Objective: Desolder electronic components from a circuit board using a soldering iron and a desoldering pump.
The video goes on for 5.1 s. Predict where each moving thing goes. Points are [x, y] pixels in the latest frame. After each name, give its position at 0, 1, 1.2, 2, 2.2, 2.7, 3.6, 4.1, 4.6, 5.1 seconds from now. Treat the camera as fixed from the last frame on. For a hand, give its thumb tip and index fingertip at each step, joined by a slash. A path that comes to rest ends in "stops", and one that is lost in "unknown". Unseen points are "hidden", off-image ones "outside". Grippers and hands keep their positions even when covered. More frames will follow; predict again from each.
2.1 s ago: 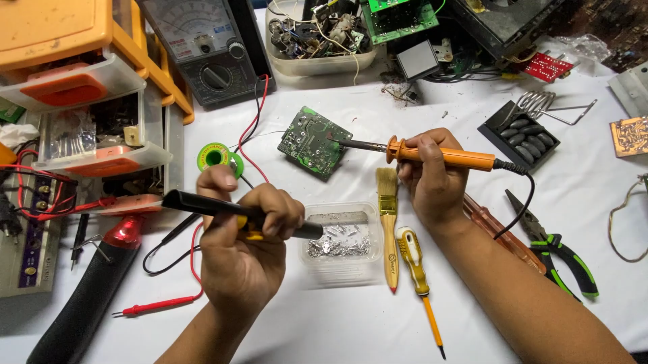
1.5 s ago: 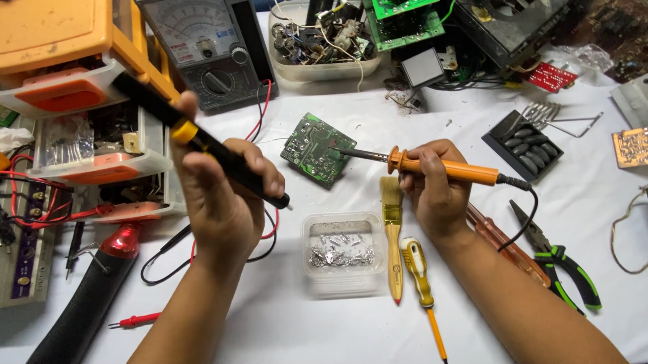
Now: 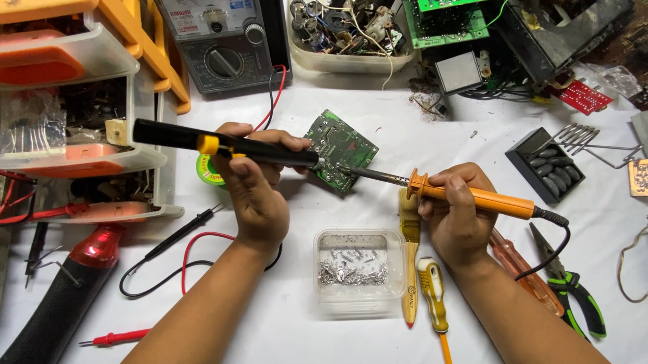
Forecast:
orange soldering iron: [443, 192] [459, 179] [437, 183] [422, 186] stops
black and yellow desoldering pump: [231, 147] [211, 153] [215, 150] [218, 145] [219, 145] [219, 144] [218, 148] [220, 149] [226, 150] [235, 152]
left hand: [229, 165]/[248, 130] [212, 170]/[232, 136] [216, 166]/[236, 134] [228, 160]/[242, 131] [227, 159]/[243, 131] [228, 159]/[244, 131] [229, 163]/[245, 142] [234, 162]/[247, 144] [242, 164]/[253, 146] [260, 167]/[263, 148]
right hand: [456, 176]/[435, 184] [475, 161]/[450, 168] [448, 166]/[426, 175] [434, 173]/[415, 181] [434, 172]/[416, 180] [434, 173]/[416, 180] [430, 173]/[418, 182] stops

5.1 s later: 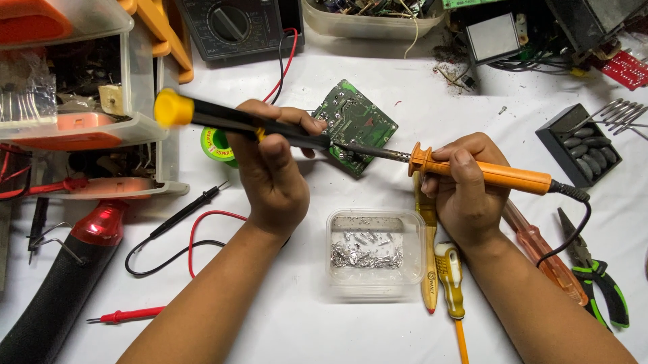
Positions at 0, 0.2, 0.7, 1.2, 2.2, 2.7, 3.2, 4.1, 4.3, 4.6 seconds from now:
orange soldering iron: [448, 167] [456, 164] [472, 156] [475, 158] [481, 159] [490, 171] [485, 169] [478, 169] [473, 169] [471, 169]
black and yellow desoldering pump: [245, 123] [242, 120] [327, 166] [348, 258] [244, 86] [254, 105] [266, 101] [254, 101] stops
left hand: [273, 141]/[277, 120] [261, 139]/[271, 117] [297, 187]/[355, 181] [362, 272]/[360, 266] [232, 89]/[253, 63] [237, 114]/[272, 94] [260, 117]/[288, 86] [265, 118]/[263, 67] stops
right hand: [458, 152]/[442, 161] [471, 150]/[453, 159] [489, 138]/[468, 149] [491, 141]/[470, 152] [495, 143]/[475, 153] [513, 153]/[479, 167] [503, 152]/[474, 165] [499, 153]/[475, 164] [492, 153]/[470, 166] [487, 154]/[468, 165]

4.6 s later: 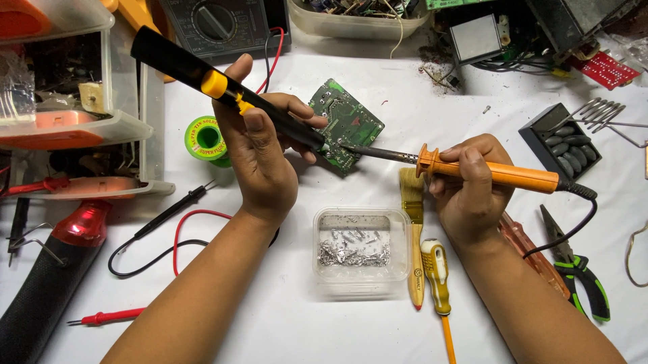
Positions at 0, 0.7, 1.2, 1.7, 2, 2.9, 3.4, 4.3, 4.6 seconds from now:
orange soldering iron: [454, 167] [454, 170] [450, 174] [451, 173] [451, 174] [451, 172] [450, 172] [486, 157] [483, 155]
black and yellow desoldering pump: [234, 98] [246, 101] [245, 98] [245, 97] [243, 97] [249, 113] [260, 123] [212, 110] [240, 105]
left hand: [249, 114]/[243, 67] [262, 119]/[272, 81] [261, 116]/[274, 84] [259, 115]/[273, 85] [259, 114]/[273, 84] [266, 132]/[280, 112] [288, 141]/[292, 123] [229, 126]/[225, 78] [276, 127]/[293, 119]
right hand: [469, 151]/[451, 163] [467, 155]/[450, 167] [462, 161]/[448, 170] [464, 161]/[448, 170] [464, 161]/[447, 168] [464, 159]/[448, 168] [463, 158]/[446, 168] [507, 141]/[486, 152] [502, 139]/[478, 147]

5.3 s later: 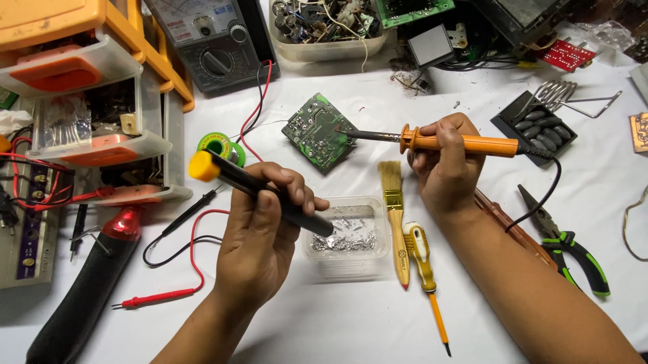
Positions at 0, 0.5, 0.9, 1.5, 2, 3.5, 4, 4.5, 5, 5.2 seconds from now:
black and yellow desoldering pump: [265, 196] [267, 219] [252, 207] [227, 145] [230, 123] [211, 122] [208, 121] stops
left hand: [268, 198]/[289, 186] [213, 220]/[275, 237] [238, 205]/[254, 212] [193, 135]/[220, 101] [215, 126]/[236, 108] [208, 133]/[224, 110] [206, 132]/[220, 108] [204, 135]/[216, 109] [208, 136]/[214, 108] [210, 134]/[212, 104]
right hand: [443, 127]/[432, 138] [442, 126]/[430, 138] [442, 125]/[429, 137] [448, 125]/[430, 138] [446, 122]/[426, 132] [437, 131]/[419, 138] [446, 122]/[426, 123] stops

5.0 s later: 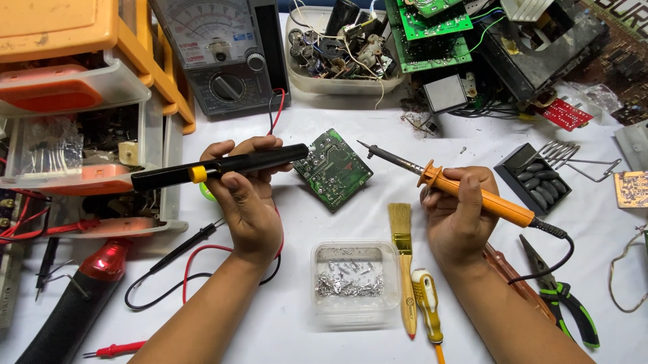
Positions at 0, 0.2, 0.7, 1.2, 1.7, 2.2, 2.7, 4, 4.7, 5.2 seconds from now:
orange soldering iron: [452, 186] [452, 187] [449, 192] [439, 204] [439, 205] [438, 204] [446, 210] [437, 203] stops
black and yellow desoldering pump: [223, 167] [224, 166] [225, 164] [230, 164] [233, 165] [235, 164] [253, 168] [255, 164] stops
left hand: [226, 179]/[232, 146] [229, 177]/[231, 142] [234, 176]/[235, 139] [237, 176]/[242, 139] [240, 178]/[245, 141] [243, 176]/[245, 141] [263, 181]/[268, 148] [273, 176]/[269, 146] stops
right hand: [472, 174]/[446, 172] [473, 176]/[445, 173] [465, 179]/[441, 181] [451, 194]/[430, 199] [452, 194]/[433, 202] [450, 191]/[431, 201] [453, 197]/[441, 208] [448, 189]/[433, 201] [443, 180]/[430, 192] [444, 182]/[431, 195]

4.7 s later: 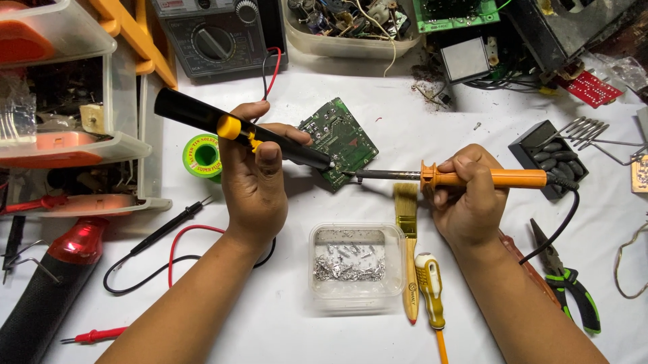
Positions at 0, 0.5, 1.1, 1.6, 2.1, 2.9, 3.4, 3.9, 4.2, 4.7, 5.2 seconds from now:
black and yellow desoldering pump: [246, 134] [246, 133] [244, 132] [243, 131] [244, 132] [245, 132] [226, 140] [225, 138] [216, 141] [252, 148] [253, 144]
left hand: [266, 148]/[265, 112] [266, 146]/[265, 113] [263, 146]/[264, 111] [261, 145]/[263, 112] [262, 145]/[264, 113] [261, 147]/[261, 113] [241, 159]/[246, 123] [249, 149]/[242, 118] [239, 154]/[232, 115] [275, 166]/[273, 126] [279, 161]/[272, 122]
right hand: [460, 159]/[443, 172] [460, 162]/[443, 176] [463, 161]/[445, 172] [462, 162]/[446, 174] [464, 169]/[444, 184] [462, 169]/[442, 183] [472, 169]/[458, 181] [467, 165]/[454, 177] [468, 164]/[450, 174] [462, 164]/[448, 175] [461, 158]/[449, 169]

